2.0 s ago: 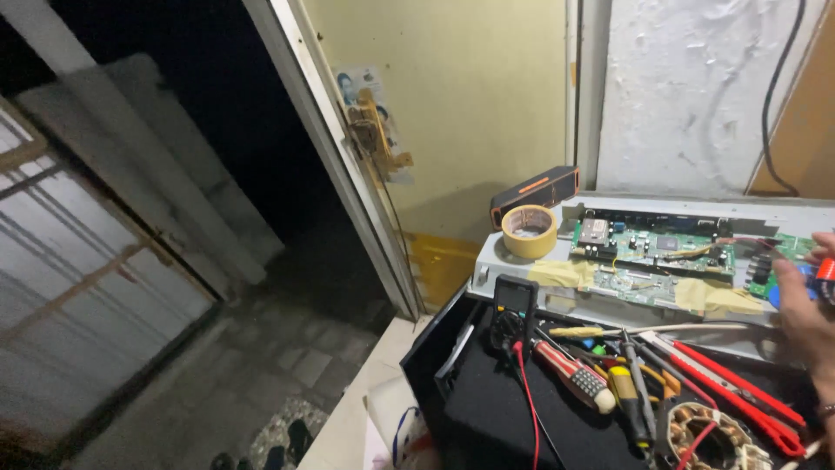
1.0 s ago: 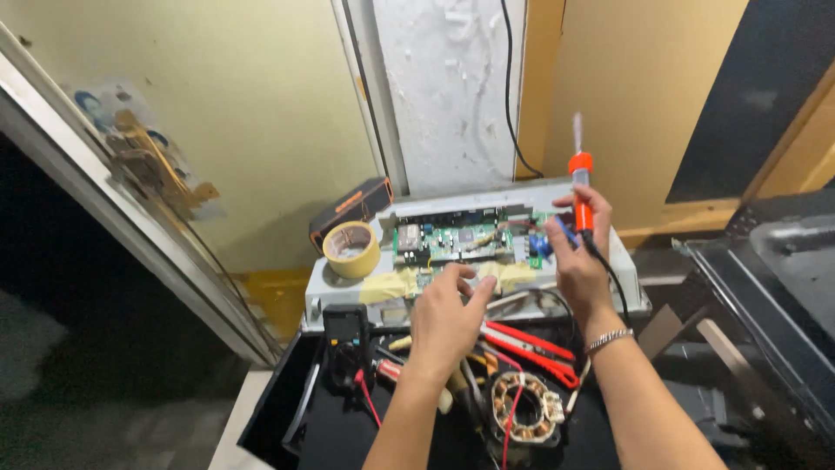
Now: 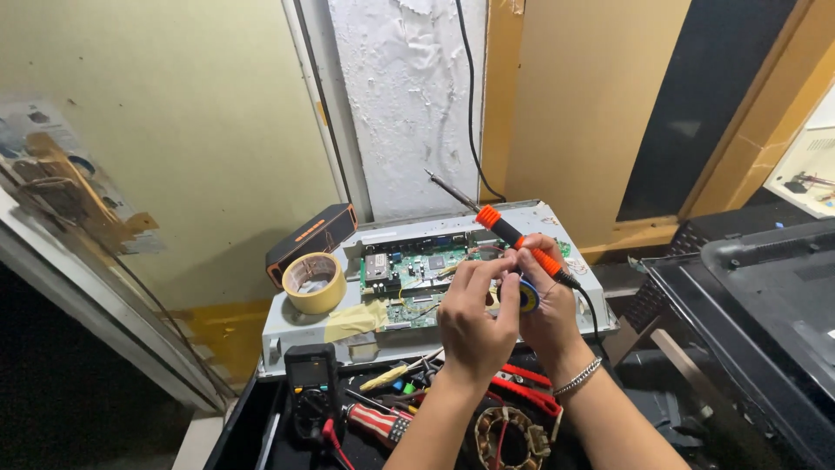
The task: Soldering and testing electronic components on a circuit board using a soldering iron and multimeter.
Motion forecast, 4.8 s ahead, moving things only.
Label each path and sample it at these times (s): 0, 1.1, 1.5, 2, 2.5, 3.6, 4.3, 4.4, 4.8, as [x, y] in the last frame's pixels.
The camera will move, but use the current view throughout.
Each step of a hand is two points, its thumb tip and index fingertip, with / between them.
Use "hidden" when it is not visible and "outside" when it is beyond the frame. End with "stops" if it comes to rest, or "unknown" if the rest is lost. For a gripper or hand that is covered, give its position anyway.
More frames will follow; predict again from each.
orange and black soldering iron: [498, 225] [517, 222] [537, 223] [562, 251] [524, 280] stops
blue and yellow solder spool: [523, 295] [500, 288] [419, 285] [413, 327] stops
left hand: [512, 272]/[512, 261] [510, 286]/[503, 254] [438, 263]/[429, 265] [422, 318]/[416, 324] [428, 324]/[423, 325] stops
right hand: [524, 249]/[524, 245] [516, 254]/[532, 238] [559, 237]/[552, 234] [587, 236]/[582, 253] [536, 256]/[537, 262] stops

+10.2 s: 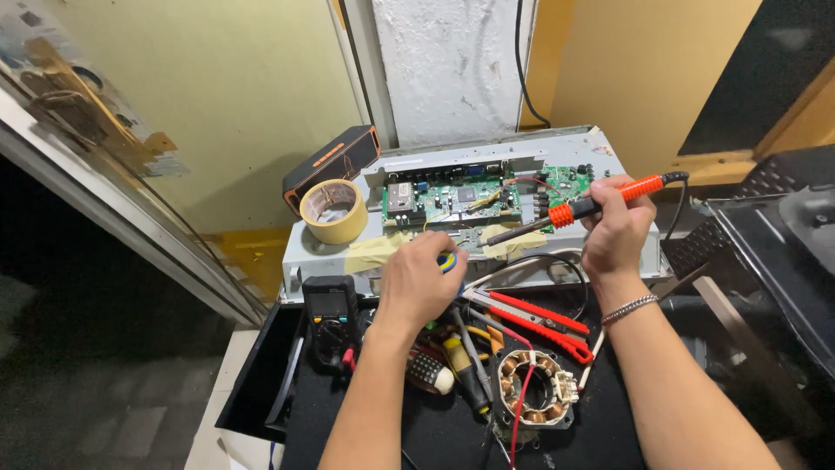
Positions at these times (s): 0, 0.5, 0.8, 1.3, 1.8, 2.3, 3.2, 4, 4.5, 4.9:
orange and black soldering iron: [574, 211] [607, 205] [603, 208] [598, 208] [595, 208] [594, 208] [579, 162] [511, 188] [543, 175] [556, 167]
blue and yellow solder spool: [446, 262] [510, 322] stops
left hand: [464, 259]/[453, 260] [518, 276]/[499, 259] [468, 277]/[456, 288] [473, 293]/[457, 296] [467, 281]/[462, 285] [466, 287]/[464, 290] [422, 219]/[426, 223] [479, 239]/[482, 240] [497, 251]/[498, 247] [515, 279]/[516, 276]
right hand: [596, 183]/[594, 192] [639, 179]/[637, 185] [634, 179]/[631, 188] [628, 179]/[623, 188] [625, 179]/[619, 188] [623, 180]/[618, 189] [605, 176]/[600, 150] [498, 222]/[510, 189] [533, 198]/[551, 172] [545, 190]/[572, 160]

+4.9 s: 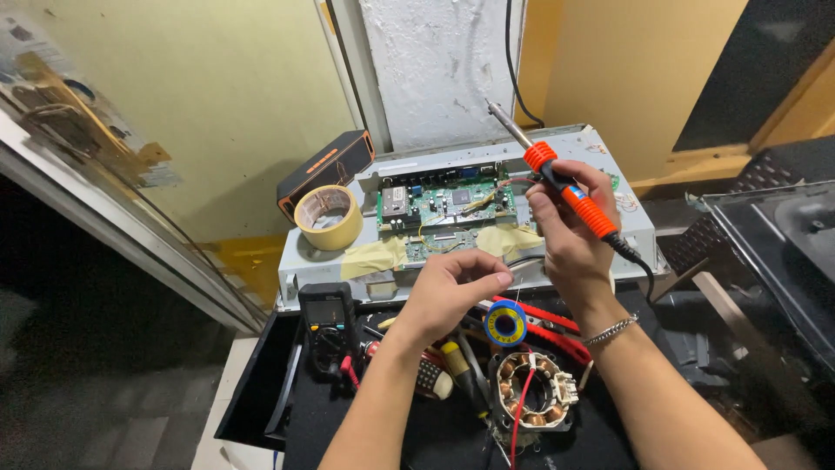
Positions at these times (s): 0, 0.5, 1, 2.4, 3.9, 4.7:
orange and black soldering iron: [547, 166] [544, 165] [542, 164] [529, 172] [639, 113] [582, 140]
left hand: [509, 278]/[510, 276] [509, 276]/[512, 271] [504, 268]/[506, 260] [468, 238]/[468, 236] [454, 243]/[458, 245] [453, 243]/[456, 244]
right hand: [536, 189]/[562, 158] [534, 190]/[559, 160] [527, 194]/[553, 162] [542, 191]/[544, 175] [669, 112]/[650, 111] [616, 126]/[612, 142]

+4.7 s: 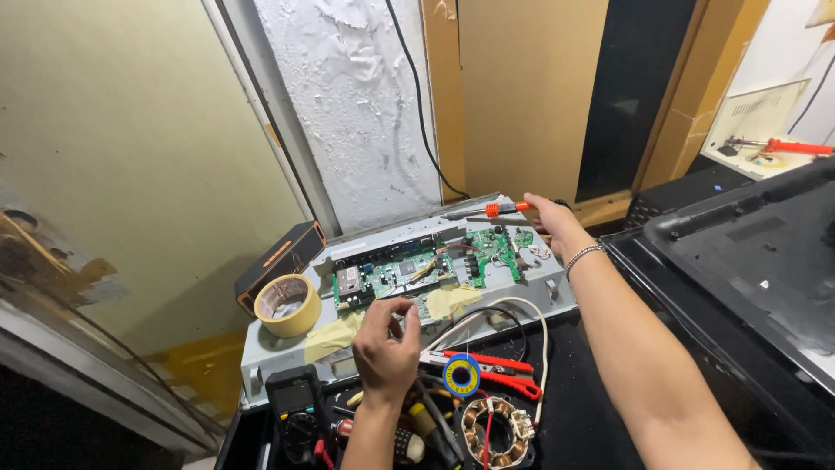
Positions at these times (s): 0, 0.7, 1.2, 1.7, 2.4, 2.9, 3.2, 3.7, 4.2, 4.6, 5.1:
orange and black soldering iron: [502, 208] [507, 215] [510, 216] [506, 219] [506, 219] [506, 219] [504, 215] [540, 198] [525, 259] [488, 280] [482, 285]
right hand: [526, 194]/[527, 206] [529, 213]/[517, 240] [533, 228]/[546, 237] [462, 286]/[440, 276] [493, 243]/[489, 248] [569, 212]/[537, 224] [548, 202]/[535, 216] [591, 211]/[573, 197] [560, 239]/[550, 248] [520, 260]/[510, 268] [508, 264]/[500, 268]

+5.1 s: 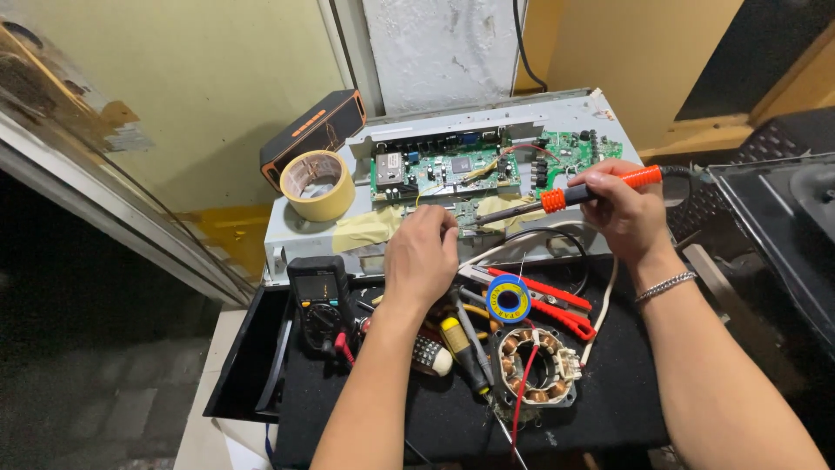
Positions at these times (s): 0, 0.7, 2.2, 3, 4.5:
orange and black soldering iron: [568, 197] [565, 201] [566, 200] [568, 198] [601, 121]
right hand: [590, 177]/[575, 181] [584, 182]/[569, 183] [586, 184]/[569, 183] [590, 182]/[572, 184] [641, 117]/[623, 142]

